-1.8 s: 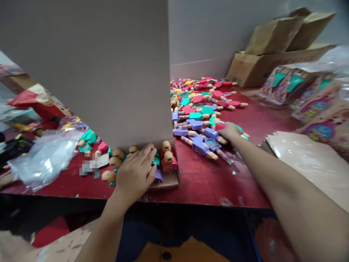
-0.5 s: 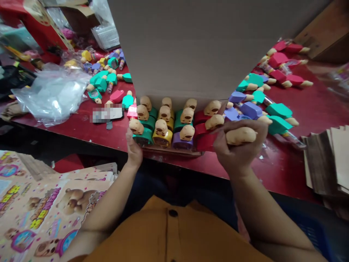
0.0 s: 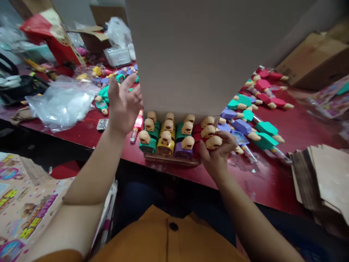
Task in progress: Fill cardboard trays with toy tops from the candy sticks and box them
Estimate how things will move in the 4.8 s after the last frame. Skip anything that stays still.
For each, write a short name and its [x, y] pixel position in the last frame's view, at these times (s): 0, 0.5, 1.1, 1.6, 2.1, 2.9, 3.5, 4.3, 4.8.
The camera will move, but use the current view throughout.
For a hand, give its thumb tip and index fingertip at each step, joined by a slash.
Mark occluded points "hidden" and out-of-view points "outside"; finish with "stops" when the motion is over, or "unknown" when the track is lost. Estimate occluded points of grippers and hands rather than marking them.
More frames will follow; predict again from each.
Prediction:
printed display box filled with toys: [177, 120] [183, 182] [181, 135] [190, 137] [181, 134] [168, 135] [156, 137] [184, 135] [184, 135]
clear plastic bag: [64, 103] [64, 103] [64, 103] [64, 103] [64, 103] [64, 103] [63, 105] outside [10, 159]
left hand: [109, 83]/[138, 78] [147, 187]/[142, 168] [148, 153]/[143, 154] [148, 155]/[143, 158] [150, 154]/[147, 156] [87, 123]/[81, 117] [53, 100]/[54, 104] unknown
right hand: [200, 144]/[216, 139] [227, 217]/[214, 183] [195, 155]/[202, 159] [199, 160]/[197, 158] [179, 135]/[171, 106] unknown

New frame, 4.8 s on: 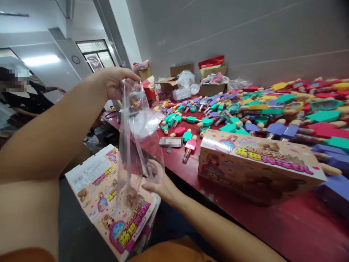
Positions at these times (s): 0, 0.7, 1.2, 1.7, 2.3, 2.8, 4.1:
clear plastic bag: [136, 146] [177, 170] [188, 183] [181, 177] [177, 181] [270, 47] [249, 148]
left hand: [137, 83]/[132, 82] [197, 179]/[193, 167] [196, 170]/[179, 173] [192, 177]/[194, 180] [177, 157]/[161, 157] [176, 46]/[180, 57] [194, 159]/[195, 161]
right hand: [142, 194]/[147, 162] [192, 158]/[193, 151] [213, 177]/[210, 187] [194, 192]/[201, 176] [204, 191]/[211, 175] unknown

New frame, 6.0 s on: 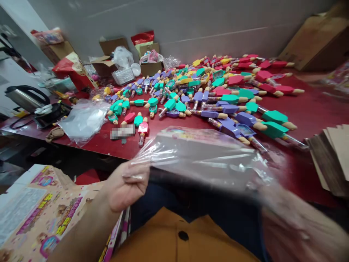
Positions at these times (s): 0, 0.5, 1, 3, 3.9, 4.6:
printed display box filled with toys: [204, 160] [218, 152] [217, 136] [213, 135] [206, 134] [214, 135]
clear plastic bag: [204, 162] [221, 137] [221, 122] [219, 128] [207, 133] [216, 136]
left hand: [144, 159]/[131, 162] [150, 124]/[141, 124] [162, 112]/[143, 104] [183, 76]/[170, 81] [169, 143]/[170, 150] [170, 142]/[170, 150]

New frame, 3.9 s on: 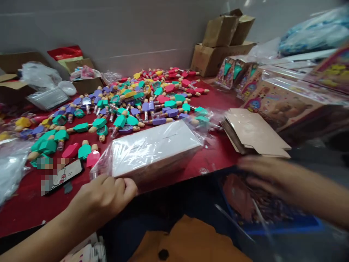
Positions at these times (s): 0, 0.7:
clear plastic bag: [155, 151] [162, 154]
right hand: [252, 179]/[240, 166] [219, 147]/[226, 157]

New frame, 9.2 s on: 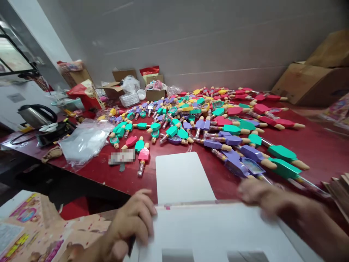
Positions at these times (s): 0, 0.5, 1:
empty printed folding box: [210, 226] [191, 215] [190, 222]
left hand: [122, 224]/[145, 240] [161, 213]/[161, 214] unknown

